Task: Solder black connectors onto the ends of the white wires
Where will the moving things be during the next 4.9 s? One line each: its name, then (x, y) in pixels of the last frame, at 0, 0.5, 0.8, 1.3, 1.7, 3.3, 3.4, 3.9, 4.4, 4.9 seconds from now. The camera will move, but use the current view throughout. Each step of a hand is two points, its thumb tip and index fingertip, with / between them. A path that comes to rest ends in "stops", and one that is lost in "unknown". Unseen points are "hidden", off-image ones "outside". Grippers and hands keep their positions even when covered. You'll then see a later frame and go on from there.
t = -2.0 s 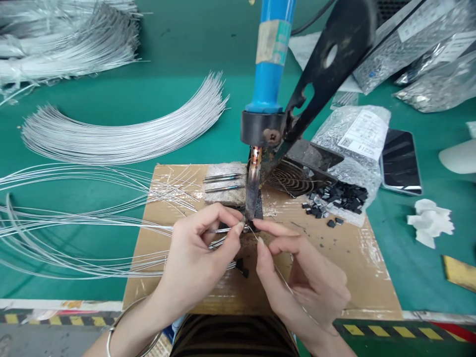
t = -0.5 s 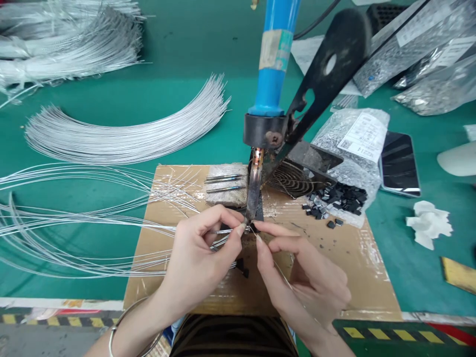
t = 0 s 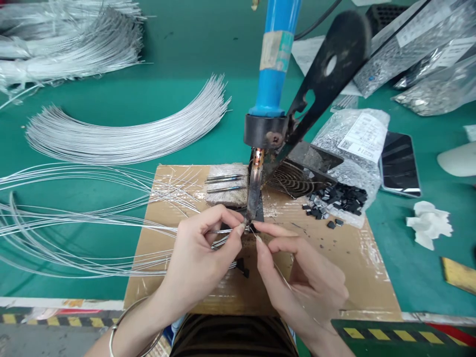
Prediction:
thin solder wire: (287, 285) (289, 286) (278, 294) (272, 288) (285, 276) (301, 298) (293, 295) (282, 306) (277, 300) (336, 264)
white wires with black connector: (126, 220) (127, 230) (123, 247) (137, 274) (137, 277) hidden hidden hidden hidden hidden
small set of white wires: hidden hidden hidden hidden (45, 181) (4, 207) (15, 222) (54, 248) (77, 263) (125, 252)
left hand: (242, 228)/(241, 238) (236, 244)/(241, 256) (224, 273)/(233, 270) (132, 223)/(145, 219) (134, 192)/(150, 191) (115, 216)/(131, 213) (118, 237)/(140, 232) (119, 279)/(149, 263) (206, 311)/(224, 297) (224, 270)/(224, 279)
right hand: (263, 243)/(263, 254) (263, 246)/(253, 246) (253, 269)/(245, 278) (260, 269)/(249, 270) (269, 262)/(263, 257) (273, 271)/(262, 274) (264, 275)/(253, 274) (232, 281)/(239, 297) (243, 286)/(248, 304) (329, 242)/(291, 245)

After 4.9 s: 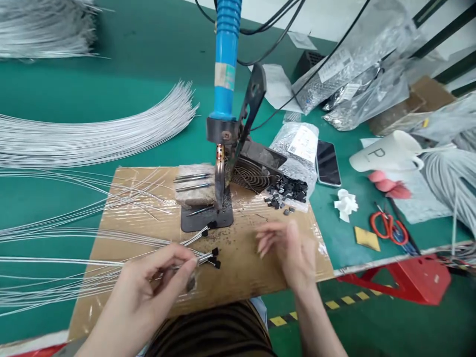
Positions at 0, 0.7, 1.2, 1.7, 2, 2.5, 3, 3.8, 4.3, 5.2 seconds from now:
thin solder wire: (286, 240) (316, 250) (278, 267) (254, 270) (254, 268) (255, 270) (263, 265) (260, 266) (260, 265) (256, 260)
small set of white wires: (74, 262) (51, 261) (60, 256) (66, 255) (69, 254) (69, 253) (67, 255) (75, 246) (78, 243) (86, 231)
small black connector: (286, 212) (287, 213) (242, 247) (213, 256) (212, 253) (212, 254) (224, 251) (216, 248) (215, 247) (220, 232)
left hand: (194, 264)/(195, 274) (195, 255)/(198, 261) (197, 255)/(199, 258) (200, 255)/(202, 259) (202, 256)/(204, 260) (202, 256)/(207, 264) (202, 254)/(201, 260) (210, 254)/(208, 264) (213, 253)/(211, 263) (211, 235)/(210, 243)
right hand: (281, 223)/(255, 233) (289, 218)/(287, 219) (244, 243)/(241, 246) (214, 258)/(210, 262) (213, 257)/(210, 264) (215, 257)/(211, 265) (227, 248)/(223, 250) (221, 248)/(215, 250) (221, 247)/(216, 248) (246, 237)/(244, 255)

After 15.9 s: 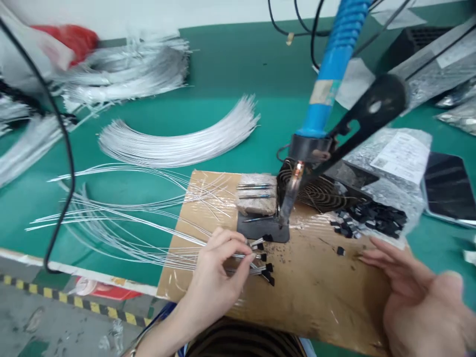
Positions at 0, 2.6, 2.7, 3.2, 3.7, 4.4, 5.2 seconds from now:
thin solder wire: hidden (376, 264) (374, 265) (372, 286) (314, 302) (312, 296) (394, 301)
small set of white wires: (152, 224) (133, 251) (133, 251) hidden hidden hidden hidden
small set of white wires: hidden (103, 211) (106, 216) (148, 219) (162, 222) (177, 225) (170, 223)
left hand: (248, 251)/(253, 261) (191, 200)/(195, 205) (202, 213)/(203, 222) (241, 254)/(236, 271) (243, 259)/(239, 276) (265, 268)/(262, 284) (261, 260)/(262, 266)
right hand: (450, 273)/(375, 250) (379, 247)/(359, 247) (377, 247)/(356, 251) (367, 263)/(340, 262) (260, 275)/(262, 283) (277, 265)/(276, 280) (340, 247)/(340, 250)

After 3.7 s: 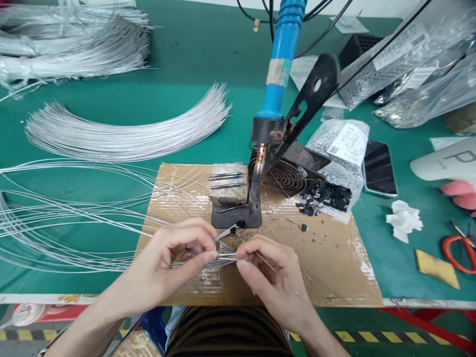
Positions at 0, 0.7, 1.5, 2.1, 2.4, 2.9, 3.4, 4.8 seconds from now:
thin solder wire: (281, 277) (281, 272) (343, 264) (332, 263) (340, 260) (305, 258) (291, 263) (287, 258)
small set of white wires: (119, 222) (139, 223) (129, 222) (128, 219) (129, 218) (134, 218) (142, 216) (145, 207)
small black connector: (303, 227) (303, 227) (304, 225) (297, 227) (299, 229) (264, 239) (247, 240) (249, 222)
left hand: (216, 249)/(213, 267) (238, 255)/(236, 270) (235, 248)/(236, 253) (233, 240)/(234, 250) (233, 239)/(233, 249) (235, 239)/(234, 250) (244, 239)/(243, 252) (243, 222)/(241, 231)
right hand: (234, 261)/(236, 269) (250, 250)/(249, 264) (305, 226)/(304, 229) (301, 230)/(296, 228) (301, 232)/(302, 231) (267, 235)/(265, 235) (250, 238)/(248, 242) (275, 237)/(278, 254)

